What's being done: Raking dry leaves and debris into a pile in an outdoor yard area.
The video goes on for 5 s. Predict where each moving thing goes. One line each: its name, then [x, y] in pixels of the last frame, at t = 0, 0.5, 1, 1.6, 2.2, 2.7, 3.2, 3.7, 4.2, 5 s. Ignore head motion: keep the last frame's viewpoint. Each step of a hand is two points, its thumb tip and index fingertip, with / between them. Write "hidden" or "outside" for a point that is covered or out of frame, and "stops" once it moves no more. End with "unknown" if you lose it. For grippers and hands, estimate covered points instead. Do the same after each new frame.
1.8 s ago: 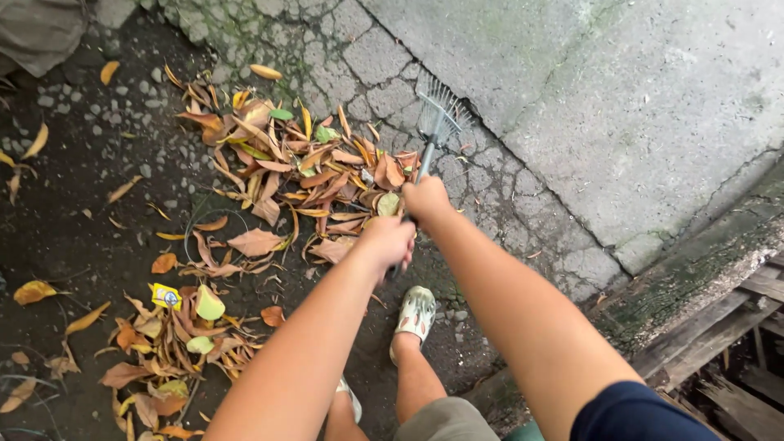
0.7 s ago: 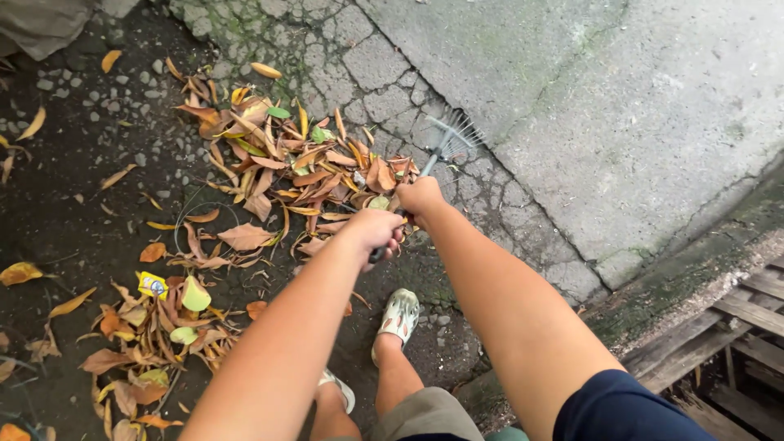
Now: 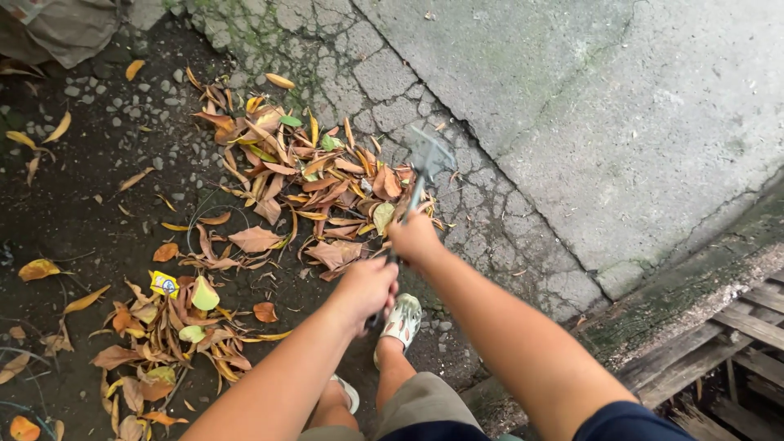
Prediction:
small metal hand rake: [412, 208] [407, 175] [424, 257] [428, 219] [284, 302] [94, 431] [250, 409] [485, 339] [457, 348] outside
pile of dry leaves: [304, 169] [304, 169] [304, 169] [304, 169] [254, 207] [174, 252] [272, 153] stops
left hand: [396, 269]/[397, 280] [417, 224]/[419, 228] [415, 318]/[416, 327] [401, 264]/[399, 272] [247, 362]/[245, 369] outside outside [459, 387]/[453, 397] [422, 390]/[421, 400] outside
right hand: [390, 227]/[399, 229] [400, 196]/[401, 190] [408, 276]/[415, 270] [405, 225]/[408, 233] [259, 314]/[263, 309] [90, 436]/outside [250, 402]/[256, 396] [469, 330]/[469, 331] [432, 348]/[435, 351] outside

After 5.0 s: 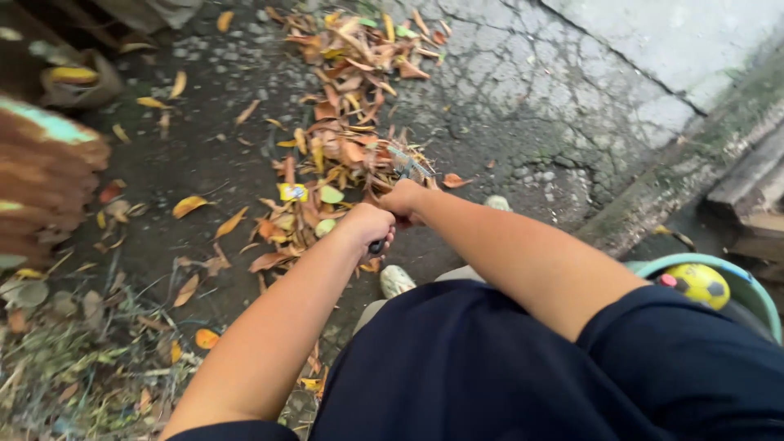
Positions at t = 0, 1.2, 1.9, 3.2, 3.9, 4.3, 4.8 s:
small metal hand rake: [396, 191] [500, 145] [561, 59] [289, 254] [434, 229] [399, 243] [239, 300]
pile of dry leaves with a yellow wrapper: [325, 196] [335, 185] [335, 185] [269, 234] [282, 235] [282, 235] [231, 257]
left hand: [395, 222]/[394, 223] [488, 183]/[483, 194] [556, 85]/[561, 87] [303, 300]/[309, 301] [422, 267]/[425, 271] [383, 289]/[385, 289] [227, 351]/[232, 357]
right hand: [376, 207]/[382, 209] [473, 149]/[471, 158] [549, 80]/[548, 85] [296, 273]/[300, 278] [422, 240]/[424, 245] [392, 256]/[396, 260] [242, 314]/[246, 316]

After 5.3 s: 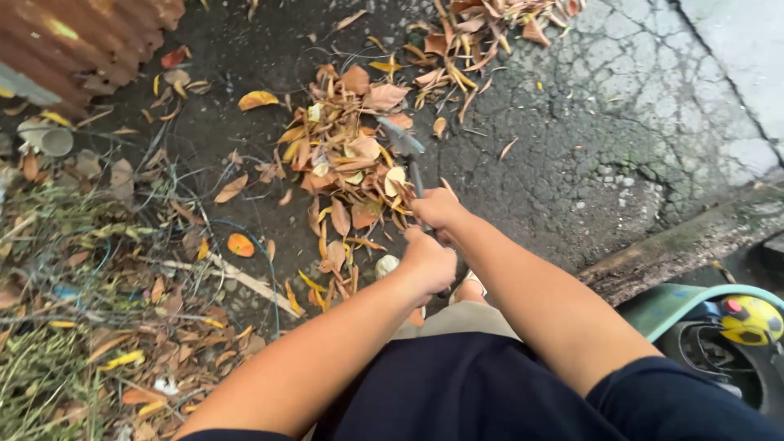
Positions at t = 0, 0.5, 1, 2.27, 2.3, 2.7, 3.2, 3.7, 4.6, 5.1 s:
small metal hand rake: [418, 187] [519, 192] [433, 194] [647, 69] [652, 68] [673, 16] outside outside outside outside
pile of dry leaves: [478, 27] [478, 27] [478, 27] [478, 27] [478, 27] [478, 27] [478, 27] [478, 27] [478, 27] outside
left hand: [449, 250]/[424, 237] [502, 228]/[503, 231] [429, 242]/[431, 246] [652, 110]/[644, 124] [655, 107]/[646, 120] [672, 57]/[659, 70] outside outside outside outside
right hand: [412, 209]/[410, 212] [499, 204]/[501, 205] [414, 212]/[417, 206] [618, 93]/[616, 99] [620, 90]/[619, 96] [634, 49]/[629, 56] outside outside outside outside

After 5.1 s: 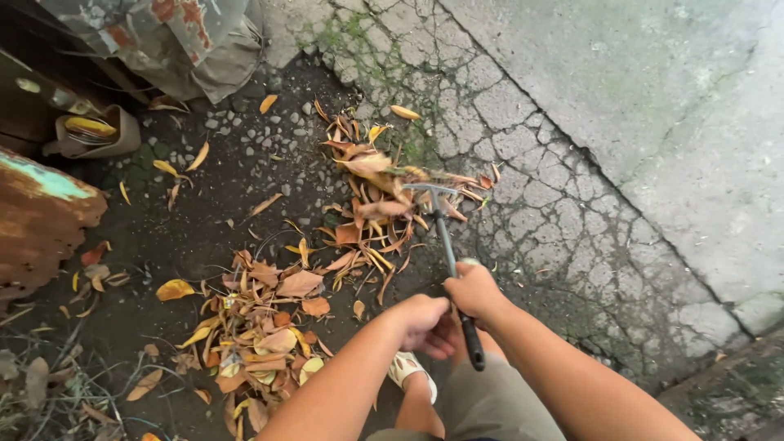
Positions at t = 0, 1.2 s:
small metal hand rake: [450, 257] [402, 283]
pile of dry leaves: [382, 190] [366, 213]
left hand: [449, 307]/[455, 330] [408, 292]/[415, 316]
right hand: [450, 284]/[452, 282] [394, 317]/[397, 313]

